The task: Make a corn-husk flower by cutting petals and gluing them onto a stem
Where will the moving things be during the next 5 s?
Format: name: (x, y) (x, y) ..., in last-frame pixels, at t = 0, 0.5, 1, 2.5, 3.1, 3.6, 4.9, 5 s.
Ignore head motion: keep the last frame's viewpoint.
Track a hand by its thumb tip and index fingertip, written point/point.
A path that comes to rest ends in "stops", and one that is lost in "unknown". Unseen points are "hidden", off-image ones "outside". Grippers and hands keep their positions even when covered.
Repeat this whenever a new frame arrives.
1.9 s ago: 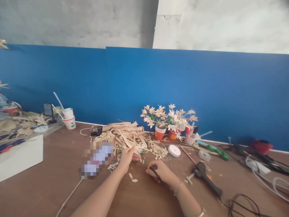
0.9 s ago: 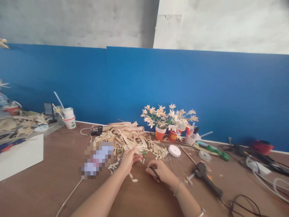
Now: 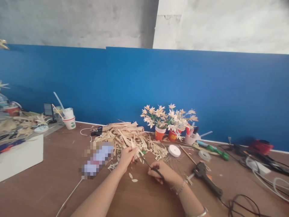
black-handled scissors: (152, 168) (152, 169) (157, 168) (155, 162) (159, 162) stops
corn-husk strip: (135, 149) (136, 148) (131, 144) hidden hidden hidden hidden hidden
small corn-husk petal: hidden hidden hidden (143, 162) (146, 157) (146, 157) (143, 154) (145, 155)
left hand: (139, 148)/(136, 155) (141, 150)/(137, 156) (136, 146)/(135, 150) (135, 157)/(138, 154) (142, 158)/(147, 155) (143, 157)/(144, 159) stops
right hand: (148, 173)/(150, 176) (148, 174)/(151, 177) (149, 169)/(151, 166) (152, 165)/(152, 162) (149, 161)/(147, 160) (150, 159)/(148, 159) (152, 162)/(152, 159) (151, 160)/(150, 157)

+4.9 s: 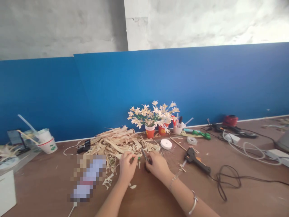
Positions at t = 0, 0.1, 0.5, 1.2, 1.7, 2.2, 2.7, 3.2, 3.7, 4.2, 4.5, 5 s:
small corn-husk petal: hidden hidden hidden (140, 166) (140, 166) (140, 160) (142, 161) hidden hidden hidden hidden hidden
small corn-husk petal: hidden hidden hidden hidden hidden hidden hidden (142, 166) (142, 166) (141, 159) stops
left hand: (136, 156)/(137, 159) (137, 158)/(139, 160) (140, 161)/(141, 165) (133, 158)/(134, 160) (133, 164)/(135, 164) (137, 162)/(139, 163) (139, 162)/(141, 165) (135, 157)/(136, 160) (133, 158)/(135, 161) (137, 162)/(140, 161) (139, 161)/(140, 164) (138, 161)/(140, 164)
right hand: (148, 161)/(147, 159) (146, 160)/(144, 157) (146, 161)/(145, 163) (147, 159)/(146, 162) (147, 165)/(144, 165) (144, 161)/(142, 162) (145, 161)/(144, 164) (150, 158)/(147, 160) (148, 164)/(145, 161) (145, 159)/(144, 162) (145, 161)/(143, 164) (148, 159)/(146, 160)

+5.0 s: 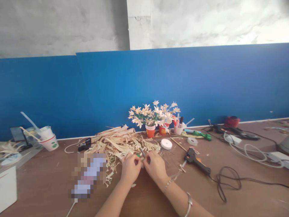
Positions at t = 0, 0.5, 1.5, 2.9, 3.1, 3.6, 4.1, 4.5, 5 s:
small corn-husk petal: (131, 176) (131, 176) (131, 176) (141, 158) (141, 159) (142, 159) (142, 157) (142, 158) hidden
left hand: (139, 160)/(140, 163) (139, 161)/(141, 162) (127, 151)/(128, 157) (138, 159)/(140, 160) (138, 161)/(140, 162) (138, 160)/(139, 162) (139, 160)/(141, 161) (139, 160)/(140, 163) (132, 157)/(134, 159)
right hand: (148, 159)/(146, 160) (145, 160)/(144, 163) (139, 171)/(138, 171) (143, 160)/(142, 162) (144, 160)/(143, 163) (147, 159)/(146, 162) (145, 159)/(143, 161) (145, 161)/(144, 163) (145, 158)/(144, 161)

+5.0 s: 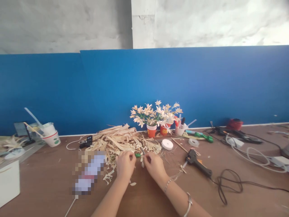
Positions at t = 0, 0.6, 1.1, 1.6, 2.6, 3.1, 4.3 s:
small corn-husk petal: (133, 184) (133, 184) (134, 172) (142, 159) stops
left hand: (133, 156)/(134, 158) (127, 152)/(130, 151) (130, 153)/(134, 151) (140, 158)/(143, 158) (140, 159)/(141, 162) stops
right hand: (146, 158)/(144, 161) (137, 180)/(136, 178) (140, 171)/(138, 175) (144, 159)/(146, 163) stops

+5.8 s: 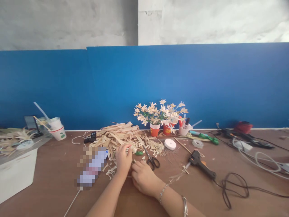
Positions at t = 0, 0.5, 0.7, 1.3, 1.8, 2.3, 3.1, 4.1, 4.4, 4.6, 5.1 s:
small corn-husk petal: (137, 168) (144, 157) (144, 157) (145, 157) (142, 155) (144, 155) hidden hidden hidden hidden hidden
left hand: (130, 148)/(132, 146) (142, 156)/(144, 156) (142, 155)/(143, 159) (142, 158)/(144, 161) (140, 155)/(142, 159) (142, 157)/(145, 159) (134, 151)/(135, 153) (120, 142)/(122, 141) (113, 138)/(117, 141) (113, 142)/(114, 148) (113, 147)/(115, 149)
right hand: (134, 177)/(134, 179) (148, 159)/(147, 163) (147, 159)/(146, 161) (147, 158)/(147, 161) (152, 154)/(150, 156) (148, 157)/(146, 159) (150, 154)/(149, 157) (158, 149)/(155, 151) (159, 148)/(155, 151) (158, 148)/(155, 152) (155, 150)/(153, 155)

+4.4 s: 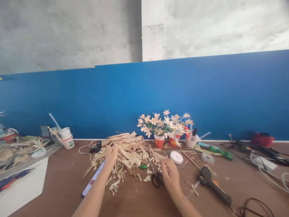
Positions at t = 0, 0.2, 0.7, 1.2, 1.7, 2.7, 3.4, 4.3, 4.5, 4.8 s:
black-handled scissors: (155, 175) (155, 175) (155, 175) (155, 175) (155, 175) (155, 175) (152, 173) (144, 179) (143, 173) (143, 171)
small corn-husk petal: hidden hidden hidden (143, 163) (141, 166) (137, 166) (130, 174) stops
left hand: (117, 149)/(121, 152) (117, 154)/(118, 160) (116, 159)/(118, 161) (142, 165)/(139, 167) (139, 168)/(140, 168) (135, 165)/(136, 165) (130, 161)/(132, 163) (130, 160)/(134, 159) stops
right hand: (163, 163)/(160, 166) (162, 163)/(159, 166) (159, 164)/(157, 169) (147, 163)/(146, 166) (144, 169)/(144, 171) (149, 168)/(150, 173) (157, 179)/(156, 178) (145, 179)/(145, 181) (143, 173)/(143, 178) (144, 169)/(143, 172)

